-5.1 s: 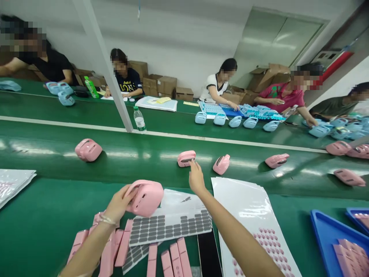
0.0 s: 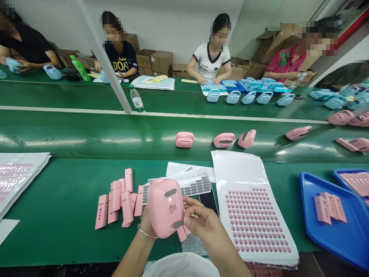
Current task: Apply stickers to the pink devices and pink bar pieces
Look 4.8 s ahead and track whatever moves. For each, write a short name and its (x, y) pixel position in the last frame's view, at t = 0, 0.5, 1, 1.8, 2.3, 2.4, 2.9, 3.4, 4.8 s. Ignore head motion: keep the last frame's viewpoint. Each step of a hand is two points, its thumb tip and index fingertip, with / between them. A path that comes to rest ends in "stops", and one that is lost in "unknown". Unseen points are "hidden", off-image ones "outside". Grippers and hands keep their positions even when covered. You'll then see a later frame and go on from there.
pink device with handle: (165, 208) (167, 207) (167, 206) (169, 194) (169, 158) (169, 152) (170, 130) stops
pink bar piece: (190, 212) (190, 212) (190, 212) (190, 212) (190, 212) (190, 212) (190, 212) (188, 209) outside
left hand: (161, 194)/(170, 195) (162, 193)/(171, 192) (163, 194)/(170, 191) (169, 192)/(170, 186) unknown
right hand: (182, 217)/(184, 224) (182, 218)/(183, 224) (182, 216)/(186, 214) (190, 202)/(183, 187) unknown

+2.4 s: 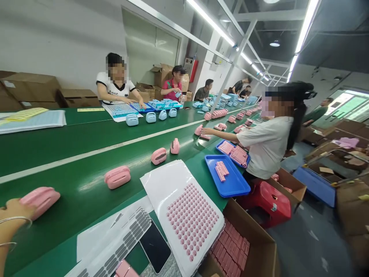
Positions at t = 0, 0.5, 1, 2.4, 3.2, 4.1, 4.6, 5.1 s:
pink device with handle: (133, 204) (164, 160) stops
pink bar piece: hidden (135, 275) outside (224, 191) (225, 186) (226, 168) (216, 165) (216, 165)

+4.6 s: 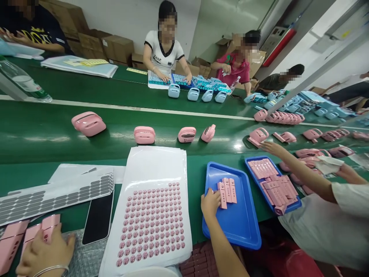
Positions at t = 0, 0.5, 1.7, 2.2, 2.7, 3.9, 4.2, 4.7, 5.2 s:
pink bar piece: (50, 227) (50, 227) (100, 238) (112, 254) (124, 253) (193, 184) stops
pink bar piece: (31, 239) (31, 239) (31, 239) (31, 239) (31, 239) (32, 241) (69, 238) (93, 248) (109, 244)
blue plastic tray: (232, 205) (216, 202) stops
right hand: (206, 194)/(209, 190) (197, 189)/(195, 183) (171, 182)/(173, 178) (151, 201)/(166, 191) (140, 217)/(161, 202) (176, 182)/(178, 173) (155, 194)/(157, 184) (149, 190)/(155, 184) (135, 211)/(151, 199)

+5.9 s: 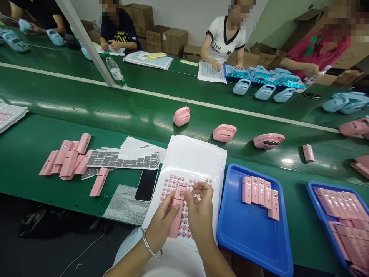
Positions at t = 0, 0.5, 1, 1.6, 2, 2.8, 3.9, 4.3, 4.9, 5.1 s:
pink bar piece: (177, 210) (246, 191) stops
pink bar piece: (99, 182) (115, 184) (127, 186) (176, 210) (184, 213) (182, 213) (236, 189) stops
pink bar piece: hidden hidden hidden (84, 163) (84, 163) (84, 163) hidden hidden (174, 201) (192, 216)
right hand: (184, 193)/(193, 185) (242, 181)/(247, 178) (207, 180)/(209, 173) (208, 174)/(217, 172) (196, 191)/(210, 185) (194, 194)/(202, 189) (197, 182)/(201, 177) (196, 181)/(202, 176) (197, 179)/(206, 178) (199, 188)/(211, 187)

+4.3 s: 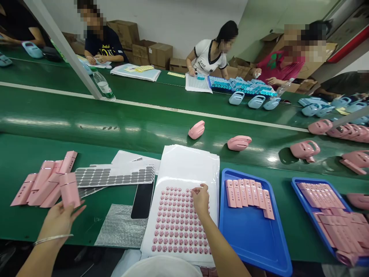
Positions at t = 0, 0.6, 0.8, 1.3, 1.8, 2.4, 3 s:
pink bar piece: hidden (182, 223) (201, 237) (198, 239) (196, 243) (196, 245) (211, 239)
right hand: (193, 190)/(199, 184) (195, 189)/(203, 187) (199, 200)/(210, 197) (199, 206)/(212, 203) (194, 210)/(210, 206) (194, 211)/(210, 210) (193, 226)/(200, 208)

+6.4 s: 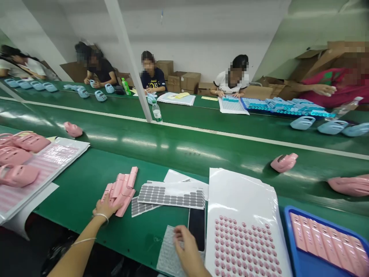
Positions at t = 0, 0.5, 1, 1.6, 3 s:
bunch of pink bar pieces: (127, 192) (127, 189) (130, 179) (130, 178) (214, 230)
bunch of pink bar pieces: (112, 192) (113, 191) (114, 185) (112, 189) (184, 220)
left hand: (121, 201)/(107, 194) (118, 195)/(108, 191) (117, 186)/(109, 189) (109, 194)/(104, 189) unknown
right hand: (176, 237)/(174, 230) (124, 200)/(120, 197) (124, 184)/(131, 172) (127, 181)/(134, 166) (239, 267)/(242, 257)

